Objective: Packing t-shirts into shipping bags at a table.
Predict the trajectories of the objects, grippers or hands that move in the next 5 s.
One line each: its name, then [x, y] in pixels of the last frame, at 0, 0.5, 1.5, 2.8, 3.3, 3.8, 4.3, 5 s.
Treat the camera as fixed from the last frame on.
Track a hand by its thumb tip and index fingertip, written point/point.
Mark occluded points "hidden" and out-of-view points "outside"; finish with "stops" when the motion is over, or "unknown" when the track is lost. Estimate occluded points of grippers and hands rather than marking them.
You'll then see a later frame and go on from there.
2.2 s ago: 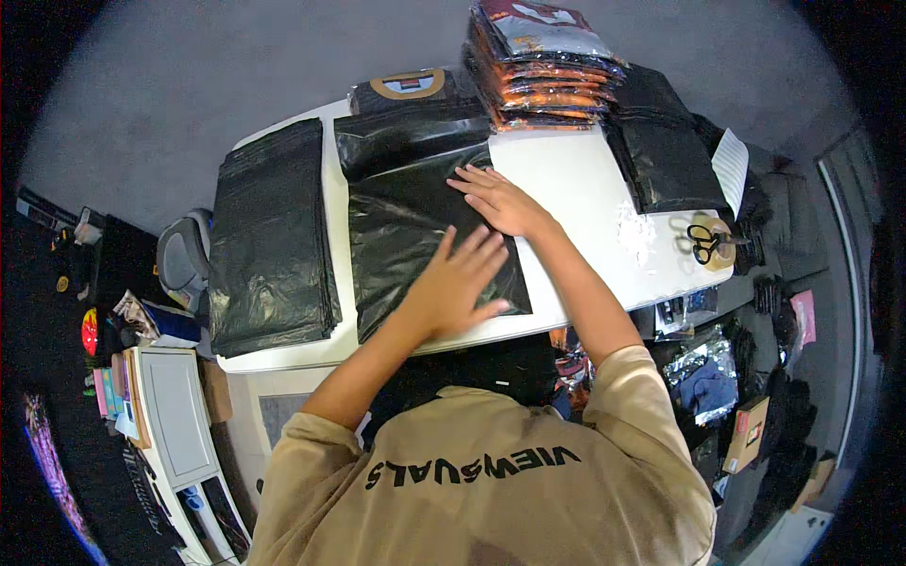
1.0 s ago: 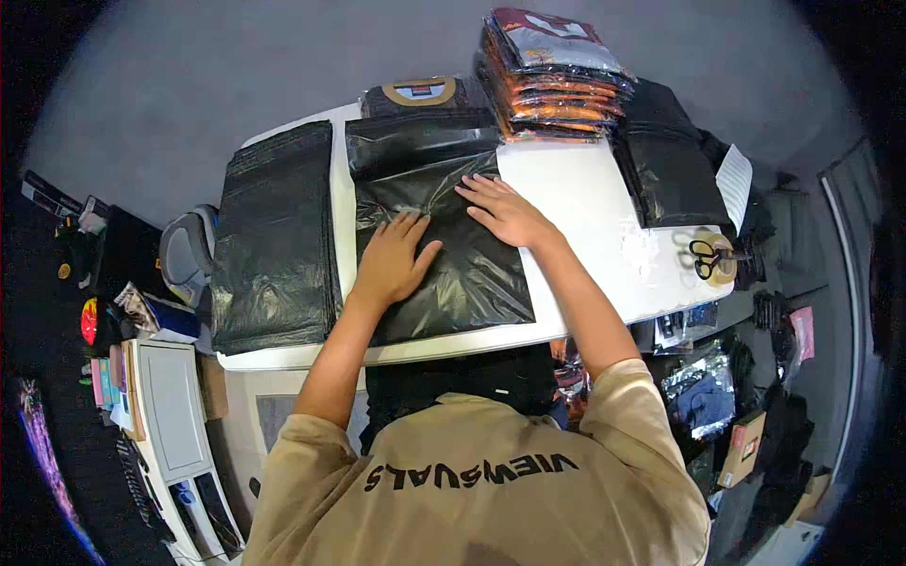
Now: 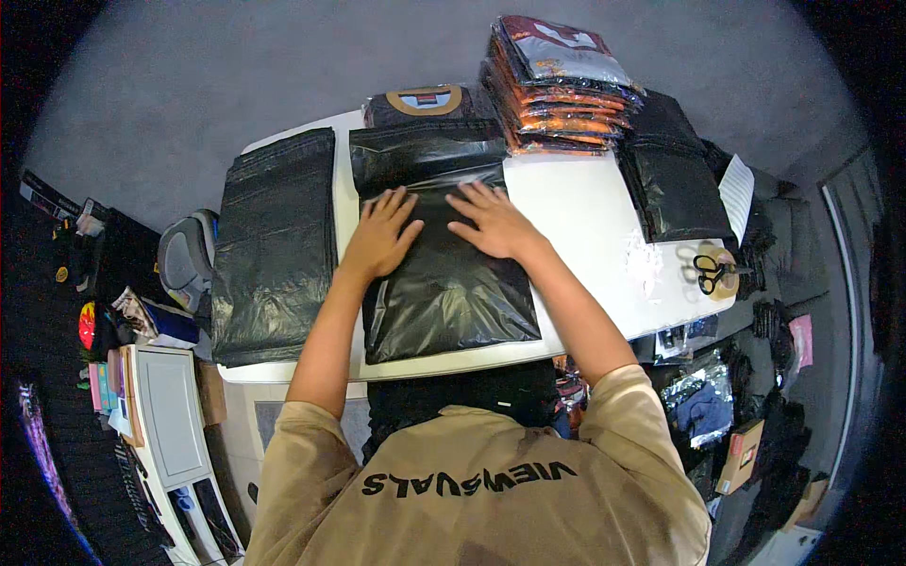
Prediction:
black plastic shipping bag: [440, 243] [441, 254] [445, 264] [445, 267] [443, 265] [446, 266] [450, 273] [463, 278]
left hand: [421, 227]/[413, 198] [410, 221]/[396, 192] [367, 203]/[366, 204] [371, 213]/[365, 189] [357, 193]/[348, 182] [371, 291]/[355, 267] [369, 328]/[363, 293] [396, 258]/[392, 237]
right hand: [450, 228]/[450, 195] [468, 215]/[478, 183] [510, 202]/[505, 196] [502, 223]/[496, 211] [510, 180]/[515, 170] [531, 265]/[540, 253] [525, 295]/[530, 265] [531, 220]/[539, 202]

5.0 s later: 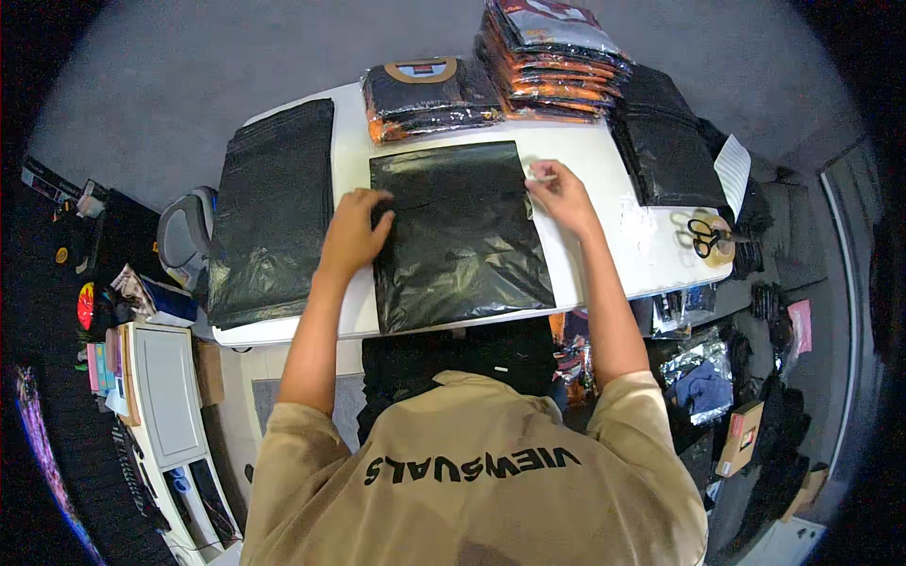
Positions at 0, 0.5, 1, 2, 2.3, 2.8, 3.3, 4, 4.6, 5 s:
left hand: [392, 217]/[388, 197] [368, 164]/[361, 151] [368, 163]/[364, 151] [463, 178]/[450, 149] [424, 187]/[406, 158] [493, 185]/[471, 155] [420, 193]/[387, 157] [418, 194]/[385, 157] [428, 154]/[428, 149] [430, 154]/[430, 152]
right hand: [525, 183]/[533, 166] [515, 150]/[521, 139] [517, 154]/[521, 142] [460, 180]/[455, 145] [462, 184]/[468, 150] unknown

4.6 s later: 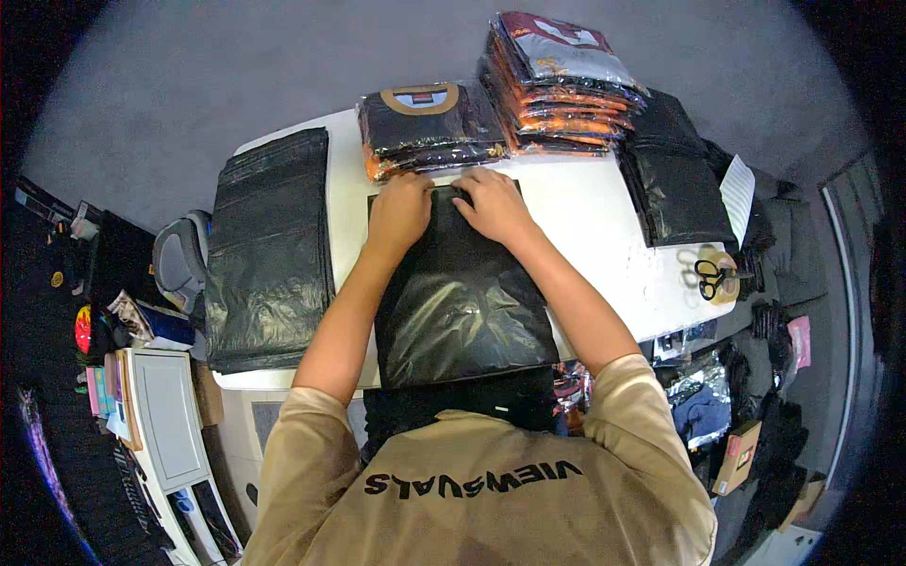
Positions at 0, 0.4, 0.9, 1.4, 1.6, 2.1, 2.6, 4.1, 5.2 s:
left hand: [428, 191]/[428, 185] [430, 189]/[430, 186] [406, 216]/[394, 194] [465, 207]/[444, 179] [455, 224]/[449, 187] [409, 231]/[401, 192] [407, 229]/[396, 192] [383, 256]/[386, 241] [416, 220]/[398, 183]
right hand: [456, 200]/[457, 181] [461, 189]/[460, 182] [478, 210]/[479, 183] [481, 210]/[484, 178] [481, 210]/[484, 178] [409, 266]/[413, 222] [480, 246]/[484, 209] [486, 245]/[493, 229] [515, 208]/[507, 180]

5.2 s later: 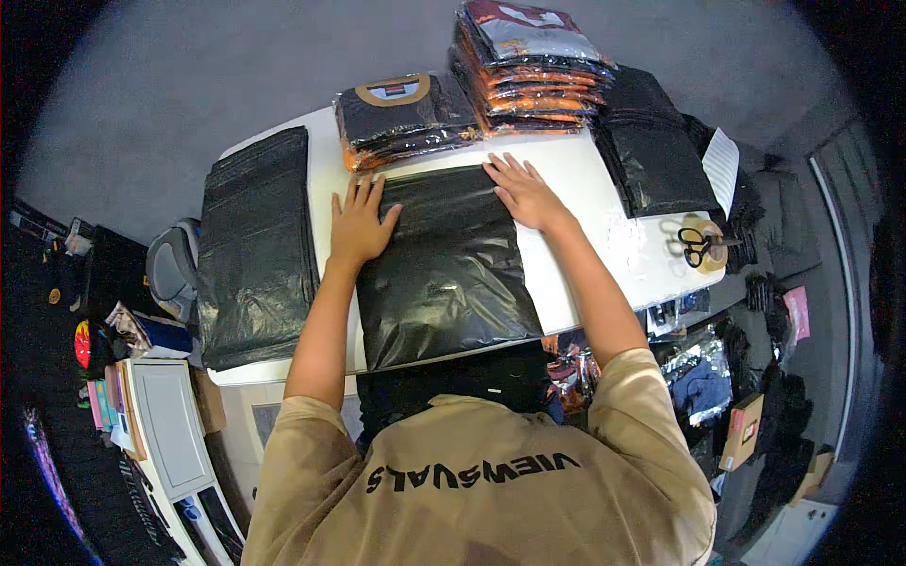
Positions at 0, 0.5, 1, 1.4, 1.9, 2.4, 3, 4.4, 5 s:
left hand: [398, 207]/[379, 173] [444, 205]/[441, 181] [465, 215]/[451, 177] [393, 222]/[360, 188] [454, 203]/[433, 169] [404, 217]/[378, 177] [500, 306]/[497, 250] [505, 376]/[513, 310] [519, 381]/[540, 324]

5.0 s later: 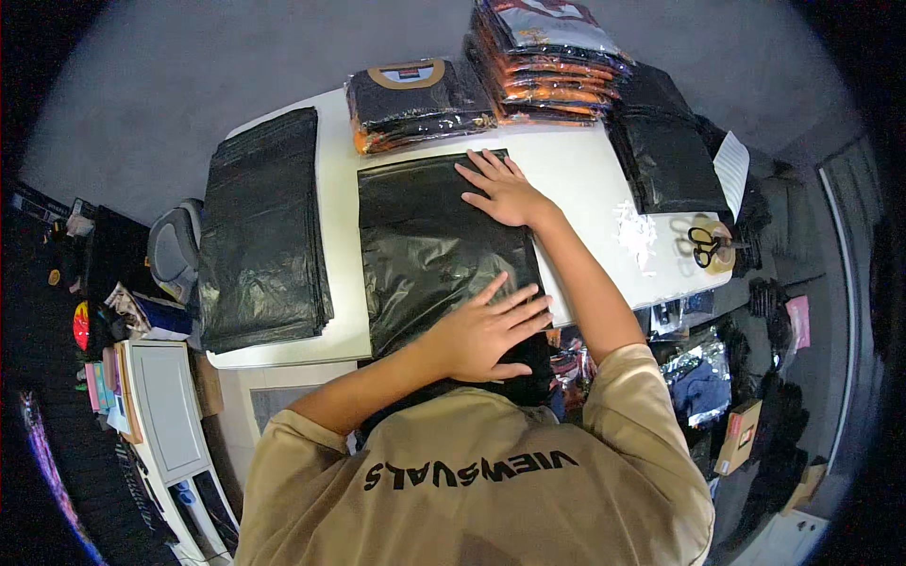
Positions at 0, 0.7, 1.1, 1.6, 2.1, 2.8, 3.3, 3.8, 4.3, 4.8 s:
black plastic shipping bag: [447, 253] [449, 251] [450, 253] [451, 255] [451, 253] [449, 252] [451, 293] [450, 286] [452, 285] [442, 246]
left hand: [525, 372]/[548, 315] [421, 168]/[421, 149] [400, 186]/[397, 163] [430, 170]/[428, 155] [466, 155]/[460, 152] [347, 167]/[341, 163] [346, 259]/[339, 256] [362, 322]/[357, 316] [422, 208]/[405, 222] [420, 168]/[396, 189]
right hand: [466, 198]/[459, 167] [455, 173]/[450, 156] [478, 167]/[477, 156] [487, 165]/[489, 153] [477, 161]/[481, 152] [525, 155]/[530, 151] [549, 224]/[548, 216] [545, 291]/[542, 287] [451, 201]/[467, 213] [455, 160]/[481, 177]

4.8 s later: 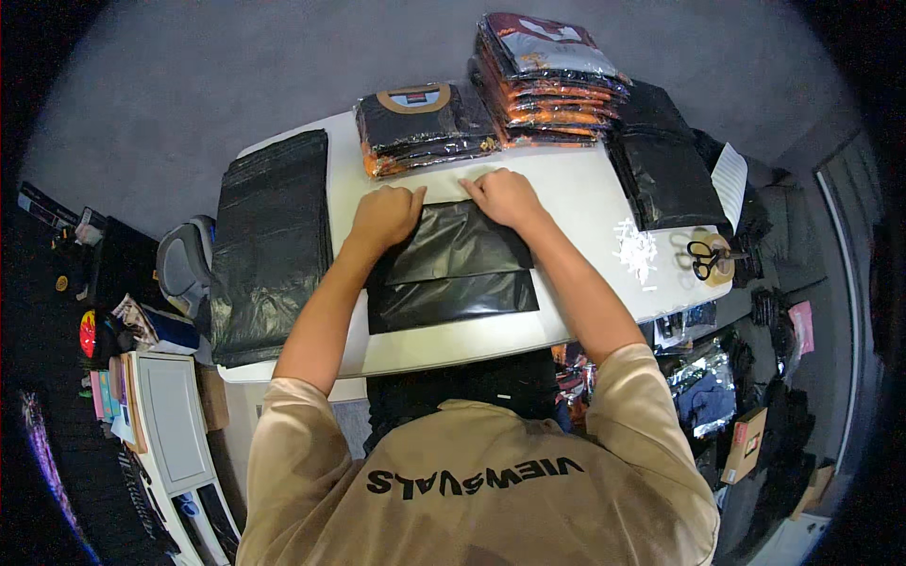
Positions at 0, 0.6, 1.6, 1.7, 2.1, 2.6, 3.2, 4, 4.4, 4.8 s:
left hand: [426, 191]/[403, 212] [369, 280]/[368, 255] [370, 297]/[370, 291] [372, 298]/[372, 292] [423, 195]/[414, 202] [430, 202]/[407, 220] [383, 192]/[369, 216] [370, 300]/[368, 286] [370, 300]/[371, 292] [369, 303]/[370, 296]
right hand: [460, 184]/[485, 200] [511, 268]/[517, 248] [430, 235]/[433, 204] [425, 247]/[429, 206] [424, 250]/[432, 205] [448, 197]/[472, 210] [489, 186]/[507, 199] [527, 274]/[526, 253] [533, 269]/[537, 264] [433, 245]/[435, 204]

